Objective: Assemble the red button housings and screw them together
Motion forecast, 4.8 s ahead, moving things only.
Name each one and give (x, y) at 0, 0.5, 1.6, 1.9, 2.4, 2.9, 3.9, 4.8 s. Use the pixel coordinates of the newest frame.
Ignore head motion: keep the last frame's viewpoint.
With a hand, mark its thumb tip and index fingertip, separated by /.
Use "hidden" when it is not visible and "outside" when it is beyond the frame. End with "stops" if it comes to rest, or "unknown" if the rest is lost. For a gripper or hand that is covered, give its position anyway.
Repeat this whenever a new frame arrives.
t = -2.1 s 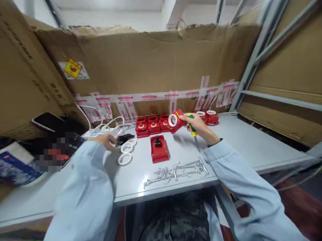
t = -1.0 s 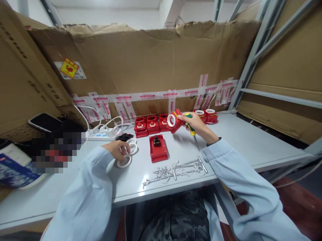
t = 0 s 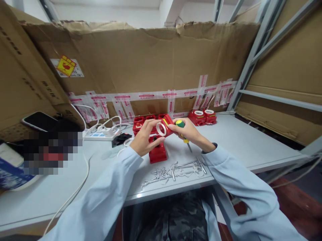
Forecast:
green and yellow screwdriver: (184, 135) (183, 137) (173, 140) (175, 136) (177, 132) (176, 133) (175, 135) (177, 130)
red housing cover: (166, 126) (167, 126) (159, 123) (157, 121) (162, 119) (161, 121) (158, 121) (162, 115)
white plastic ring: (161, 129) (161, 128) (156, 131) (156, 129) (156, 125) (156, 128) (152, 128) (131, 135)
left hand: (163, 138)/(161, 122) (165, 134)/(162, 122) (149, 123)/(157, 127) (148, 123)/(150, 121) (157, 130)/(156, 123) (161, 137)/(154, 123) (156, 132)/(152, 125) (136, 137)/(131, 133)
right hand: (168, 125)/(173, 127) (169, 127)/(175, 129) (166, 139)/(164, 139) (166, 137)/(165, 136) (166, 133)/(167, 131) (165, 134)/(167, 132) (164, 136)/(164, 133) (169, 129)/(169, 128)

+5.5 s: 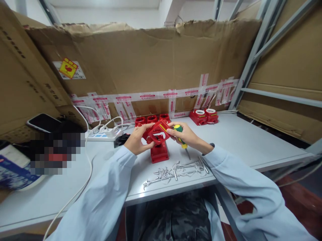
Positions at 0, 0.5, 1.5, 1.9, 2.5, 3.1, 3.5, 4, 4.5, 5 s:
green and yellow screwdriver: (182, 139) (172, 136) (170, 143) (182, 138) (182, 123) (198, 113) (201, 119) (202, 130) (172, 131) (191, 132)
red housing cover: (157, 132) (156, 139) (158, 144) (175, 138) (179, 122) (174, 119) stops
red housing base with black switch: (159, 153) (159, 153) (160, 155) (177, 149) (179, 131) (176, 127) stops
red button housing with white ring: (199, 117) (199, 117) (199, 117) (199, 117) (199, 117) (194, 116) (195, 118) (188, 134) (156, 145) (155, 145)
left hand: (155, 141)/(156, 124) (155, 141)/(148, 132) (157, 159)/(151, 144) (167, 160)/(167, 140) (165, 159)/(166, 141) (163, 159)/(166, 141) (162, 158)/(165, 141) (162, 157)/(165, 142) (159, 156)/(158, 131) (158, 156)/(158, 136)
right hand: (167, 130)/(166, 130) (164, 141)/(162, 136) (163, 156)/(159, 138) (179, 148)/(176, 134) (183, 129)/(182, 121) (194, 119)/(200, 113) (198, 123)/(201, 116) (200, 139)/(197, 132) (169, 134)/(163, 129) (187, 125)/(190, 126)

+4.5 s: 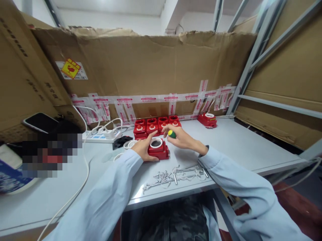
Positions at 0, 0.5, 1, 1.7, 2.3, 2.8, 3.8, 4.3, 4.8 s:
green and yellow screwdriver: (172, 134) (190, 136) (189, 149) (172, 138) (172, 137) (172, 137) (162, 151) (169, 148) (193, 158)
red button housing with white ring: (158, 149) (157, 148) (157, 149) (154, 141) (154, 139) (153, 138) (137, 129) (140, 132) (159, 148)
left hand: (158, 159)/(158, 134) (157, 159)/(157, 139) (158, 159)/(158, 140) (157, 151)/(155, 131) (157, 150)/(154, 131) (158, 149)/(155, 131) (143, 138)/(135, 124) (145, 139)/(138, 126) (160, 159)/(158, 140)
right hand: (169, 137)/(163, 132) (187, 129)/(189, 130) (191, 154)/(190, 151) (167, 145)/(175, 147) (168, 143)/(171, 144) (167, 142)/(172, 145) (165, 155)/(162, 152) (174, 152)/(173, 149) (197, 166)/(191, 155)

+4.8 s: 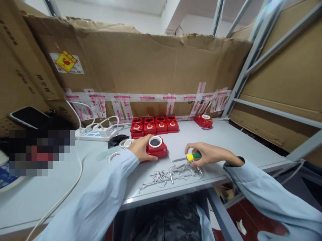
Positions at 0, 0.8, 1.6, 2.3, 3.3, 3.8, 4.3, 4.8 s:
green and yellow screwdriver: (190, 157) (179, 136) (168, 132) (170, 133) (167, 134) (166, 131) (165, 132) (169, 132)
right hand: (193, 165)/(187, 155) (177, 127)/(180, 130) (162, 124)/(167, 124) (165, 125)/(165, 123) (166, 132)/(158, 121) (166, 126)/(162, 123) (166, 135)/(162, 122) (167, 131)/(164, 119)

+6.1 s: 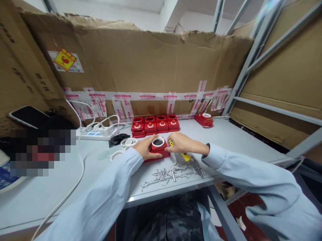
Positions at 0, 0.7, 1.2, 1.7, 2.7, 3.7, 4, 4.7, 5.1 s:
green and yellow screwdriver: (182, 153) (183, 154) (184, 152) (181, 151) (171, 127) (166, 128) stops
right hand: (167, 149)/(170, 148) (166, 149)/(171, 148) (169, 144)/(169, 143) (162, 140)/(166, 142) (168, 109)/(171, 116) (162, 124)/(159, 118) (165, 117)/(170, 117) (164, 126)/(162, 121) (167, 127)/(162, 123)

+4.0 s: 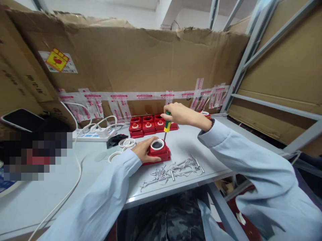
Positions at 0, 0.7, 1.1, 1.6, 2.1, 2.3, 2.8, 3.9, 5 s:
green and yellow screwdriver: (167, 125) (165, 127) (165, 127) (166, 125) (164, 127) (165, 126) (169, 127) (173, 113) (173, 140)
right hand: (163, 116)/(168, 116) (162, 125)/(160, 120) (165, 127)/(160, 122) (163, 120)/(164, 118) (162, 123)/(157, 118) (161, 120)/(161, 117) (164, 119)/(166, 111) (168, 108)/(163, 102) (168, 147)/(168, 149)

